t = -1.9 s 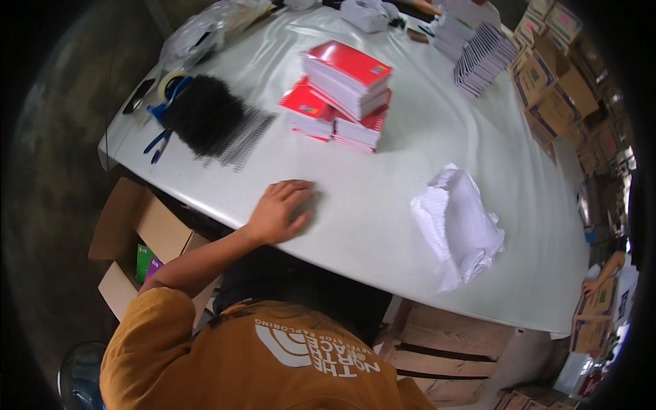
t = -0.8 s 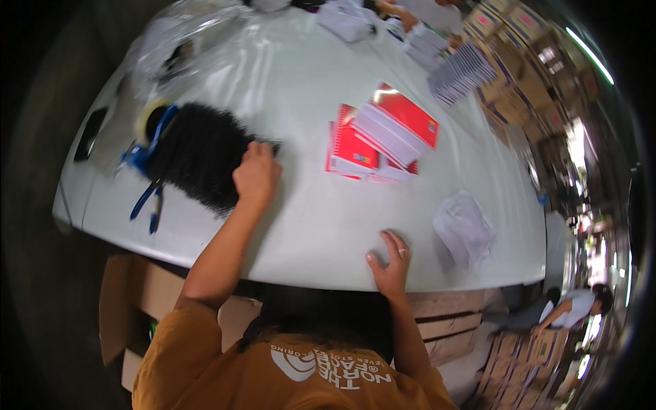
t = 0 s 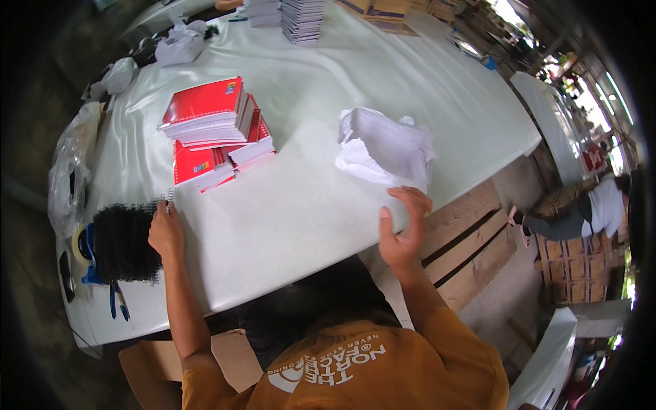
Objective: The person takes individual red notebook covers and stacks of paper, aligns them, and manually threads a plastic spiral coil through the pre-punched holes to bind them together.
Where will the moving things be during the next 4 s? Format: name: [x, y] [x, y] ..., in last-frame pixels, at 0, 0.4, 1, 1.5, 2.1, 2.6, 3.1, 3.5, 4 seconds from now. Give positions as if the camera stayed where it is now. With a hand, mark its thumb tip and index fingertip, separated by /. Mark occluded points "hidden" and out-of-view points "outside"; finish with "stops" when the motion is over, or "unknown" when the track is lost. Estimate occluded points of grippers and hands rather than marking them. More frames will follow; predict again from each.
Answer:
red notebook: [203, 101] [203, 101] [278, 199] [283, 228] [289, 227] [290, 224] [293, 230] [290, 233] [286, 232]
black spiral coil: hidden hidden hidden [241, 249] [246, 244] [231, 241] [227, 240] stops
left hand: [172, 203]/[165, 204] [172, 161]/[162, 151] [231, 200]/[221, 183] [262, 238]/[260, 230] [255, 236]/[253, 224] [240, 226]/[244, 240] [248, 242]/[244, 228] [245, 242]/[248, 233] [244, 238]/[244, 221]
right hand: [381, 211]/[391, 193] [304, 158]/[306, 132] [292, 217]/[288, 194] [295, 231]/[302, 220] [295, 232]/[284, 220] [300, 228]/[289, 216] [301, 235]/[290, 225] [298, 239]/[285, 229] [296, 237]/[285, 225]

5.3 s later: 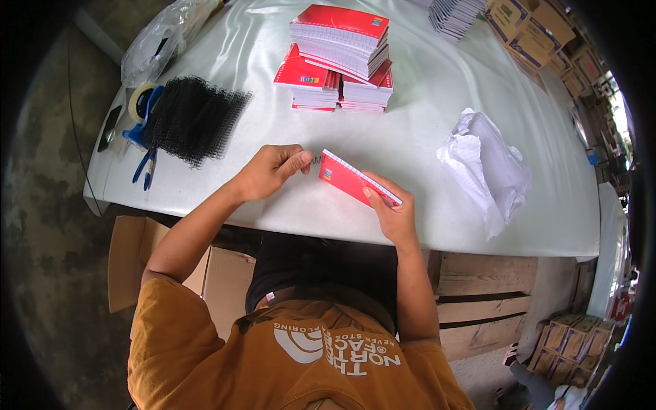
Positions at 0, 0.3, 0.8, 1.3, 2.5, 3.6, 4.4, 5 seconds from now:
red notebook: [357, 181] [355, 183] [349, 190] [333, 212] [309, 202] [399, 168] stops
red notebook: [341, 20] [341, 20] [341, 20] [341, 20] [341, 20] [341, 20] [342, 24] [343, 200]
black spiral coil: [285, 164] [275, 169] [279, 158] [274, 165] [304, 194] [381, 172] stops
left hand: [310, 154]/[300, 174] [309, 140]/[293, 171] [311, 176]/[322, 153] [319, 257]/[309, 200] [329, 279]/[334, 237] outside [339, 45]/[340, 23] [235, 118]/[220, 114]
right hand: [366, 190]/[363, 174] [364, 192]/[360, 174] [361, 198]/[355, 182] [343, 218]/[331, 199] [319, 223]/[346, 170] [389, 199]/[406, 158] [375, 86]/[404, 52] [352, 210]/[346, 192]

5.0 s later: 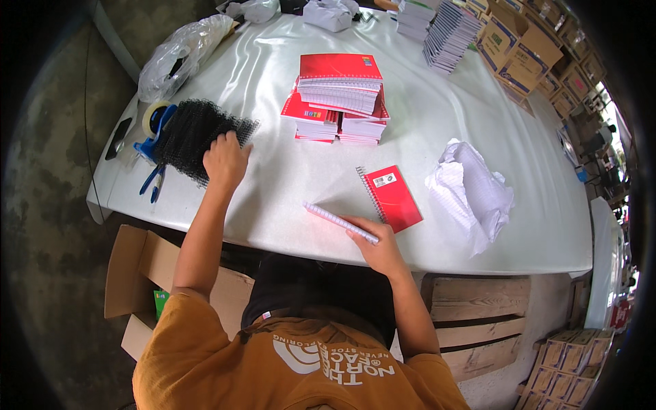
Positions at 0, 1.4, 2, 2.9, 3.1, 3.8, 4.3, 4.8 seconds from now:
red notebook: [341, 223] [347, 217] [338, 229] [331, 233] [328, 240] [335, 252] [330, 235] [333, 232]
black spiral coil: hidden [279, 200] [291, 193] [285, 190] [284, 200] [295, 212] [306, 219] [310, 216]
left hand: [246, 143]/[232, 138] [310, 182]/[296, 200] [309, 215]/[320, 187] [308, 283]/[320, 242] [303, 279]/[300, 225] [336, 279]/[336, 220] [329, 246]/[345, 226] [340, 241]/[351, 229]
right hand: [349, 233]/[345, 216] [354, 226]/[351, 211] [346, 236]/[343, 219] [340, 239]/[334, 221] [334, 245]/[326, 225] [326, 250]/[334, 220] [330, 236]/[346, 210] [331, 233]/[349, 208]

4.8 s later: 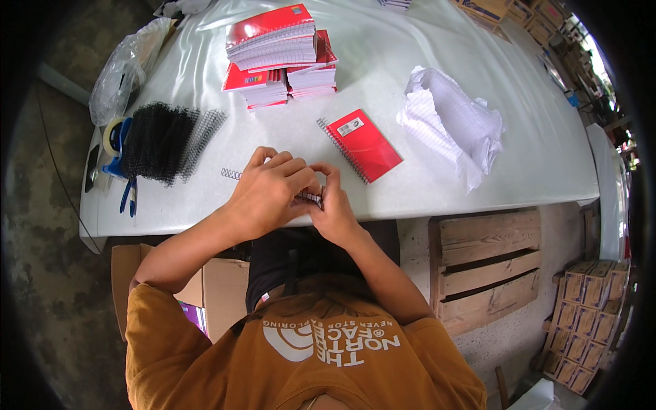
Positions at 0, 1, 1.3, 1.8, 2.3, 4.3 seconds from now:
red notebook: [364, 147] [379, 153] [381, 138] stops
red notebook: [297, 196] [369, 132] [383, 131] [378, 128] stops
red notebook: [270, 24] [270, 24] [270, 24] [274, 23] [345, 165] [339, 170]
black spiral coil: [342, 151] [364, 160] [371, 149] stops
black spiral coil: [272, 186] [379, 118] [390, 116] [385, 111] stops
crumpled white paper tray: [452, 124] [452, 124] [452, 124] [475, 104] [475, 110] [475, 110]
left hand: [309, 204]/[316, 188] [352, 154]/[364, 139] [358, 142]/[362, 130] [281, 30]/[277, 11] [296, 135]/[298, 135] [283, 144]/[282, 158]
right hand: [302, 198]/[314, 166] [378, 180]/[414, 150] [403, 162]/[409, 146] [425, 133]/[439, 127] [346, 177]/[351, 158] [349, 176]/[342, 159]

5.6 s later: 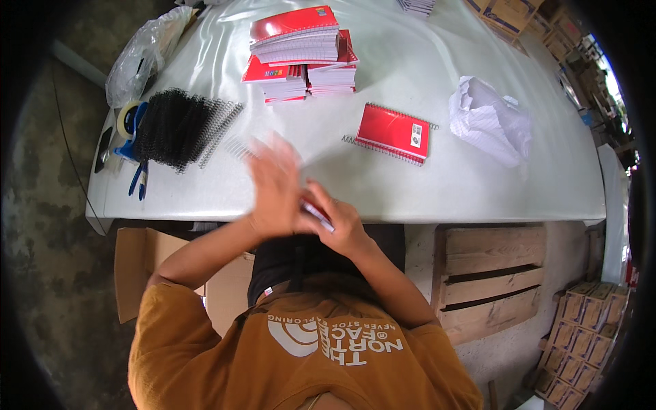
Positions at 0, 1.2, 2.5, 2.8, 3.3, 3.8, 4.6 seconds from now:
red notebook: [316, 213] [305, 186] [390, 148] stops
red notebook: [293, 23] [293, 23] [293, 23] [293, 23] [293, 23] [299, 20] [366, 156]
black spiral coil: [269, 172] [297, 181] [375, 164] stops
blue-handled pliers: [139, 177] [139, 177] [138, 179] [122, 186] [463, 101] [435, 109] [435, 109]
crumpled white paper tray: [490, 121] [490, 121] [490, 121] [483, 126] [482, 131] [471, 132] [471, 132]
left hand: [313, 238]/[296, 173] [334, 206]/[341, 189] [133, 172]/[120, 171] [131, 181]/[121, 188] [456, 112]/[453, 95] [288, 39]/[292, 24] [275, 115]/[277, 114]
right hand: [317, 212]/[319, 177] [318, 198]/[346, 147] [501, 169]/[521, 153] [473, 164]/[474, 154] [470, 162]/[473, 152] [419, 148]/[439, 123] [368, 176]/[370, 156]

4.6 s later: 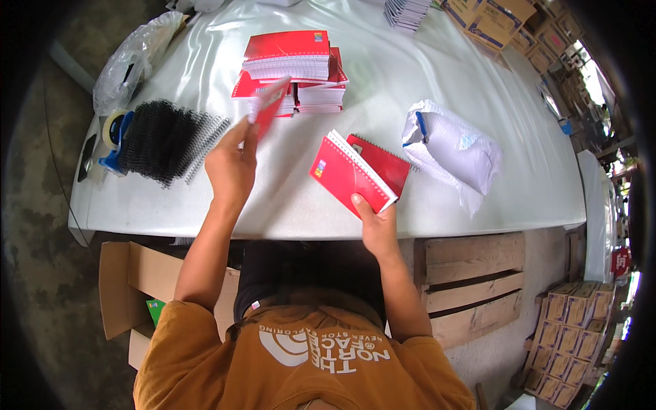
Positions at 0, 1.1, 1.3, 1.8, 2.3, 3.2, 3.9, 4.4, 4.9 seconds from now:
red notebook: [352, 176] [325, 200] [328, 197] [328, 194] [326, 203] [304, 230] [314, 223] [312, 208] [297, 201]
red notebook: [269, 107] [280, 142] stops
black spiral coil: hidden hidden [206, 159] [254, 189] [262, 186] [239, 197] [278, 203] [280, 194] [286, 193]
left hand: [264, 135]/[265, 133] [202, 170]/[193, 166] [208, 161]/[206, 148] [278, 178]/[273, 187] [282, 192]/[283, 177] [296, 263]/[269, 200] [320, 237]/[324, 203] [310, 227]/[324, 205] [319, 220]/[331, 202]
right hand: [353, 196]/[355, 176] [335, 209]/[330, 190] [338, 205]/[333, 187] [339, 202]/[334, 185] [335, 210]/[328, 193] [299, 231]/[288, 211] [302, 227]/[324, 184] [305, 216]/[326, 171] [304, 216]/[330, 169]

